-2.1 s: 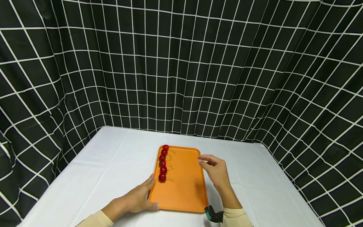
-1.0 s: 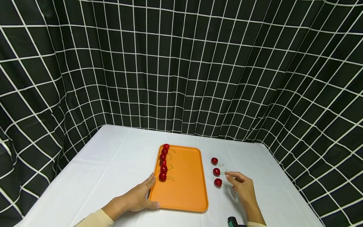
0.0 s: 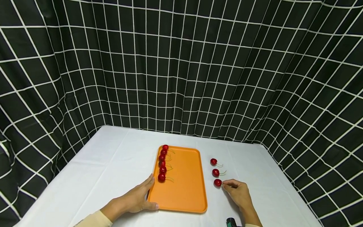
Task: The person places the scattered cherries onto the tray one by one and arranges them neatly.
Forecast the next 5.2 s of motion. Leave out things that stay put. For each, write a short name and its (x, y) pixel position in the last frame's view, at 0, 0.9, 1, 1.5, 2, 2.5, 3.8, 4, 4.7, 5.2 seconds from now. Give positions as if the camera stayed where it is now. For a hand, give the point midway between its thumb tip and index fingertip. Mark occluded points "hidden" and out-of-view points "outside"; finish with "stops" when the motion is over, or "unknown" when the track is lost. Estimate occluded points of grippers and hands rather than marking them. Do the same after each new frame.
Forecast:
red cherry with stem: (218, 183) (219, 169) (219, 168) (215, 165) (202, 160) (188, 159) (163, 175) (162, 178) (159, 184) (159, 185)
right hand: (226, 185) (228, 170) (228, 169) (224, 165) (212, 162) (198, 161) (171, 174) (170, 175) (167, 184) (168, 182)

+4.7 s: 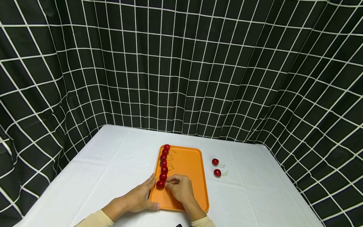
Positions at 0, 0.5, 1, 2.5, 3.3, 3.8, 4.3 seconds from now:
right hand: (169, 184) (170, 182) (169, 183) (189, 164) (228, 150) (228, 164) (226, 173)

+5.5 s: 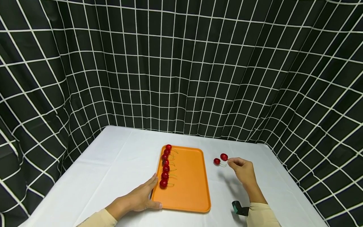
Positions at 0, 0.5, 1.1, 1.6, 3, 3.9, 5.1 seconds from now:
red cherry with stem: (224, 157) (218, 153) (209, 152) (195, 157) (163, 185) (161, 192) (162, 192)
right hand: (232, 161) (227, 157) (217, 157) (203, 162) (171, 187) (169, 193) (193, 170)

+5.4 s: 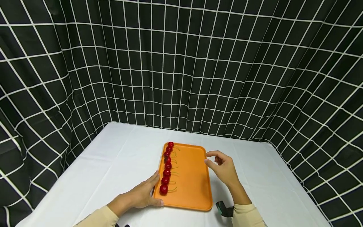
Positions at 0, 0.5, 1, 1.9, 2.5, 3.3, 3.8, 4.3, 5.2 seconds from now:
red cherry with stem: (218, 160) (218, 160) (218, 160) (220, 160) (223, 160) (224, 153) (211, 154) (198, 159) (168, 180)
right hand: (209, 159) (227, 152) (233, 155) (227, 163) (232, 162) (234, 155) (223, 156) (210, 161) (181, 180)

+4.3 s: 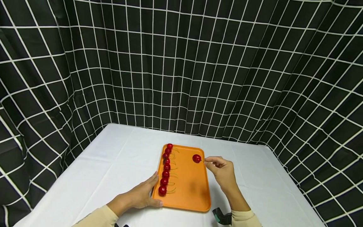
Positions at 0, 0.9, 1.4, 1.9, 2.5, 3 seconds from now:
red cherry with stem: (197, 158) (168, 179) (162, 189) (161, 198) stops
right hand: (208, 162) (180, 181) (173, 190) (171, 197) stops

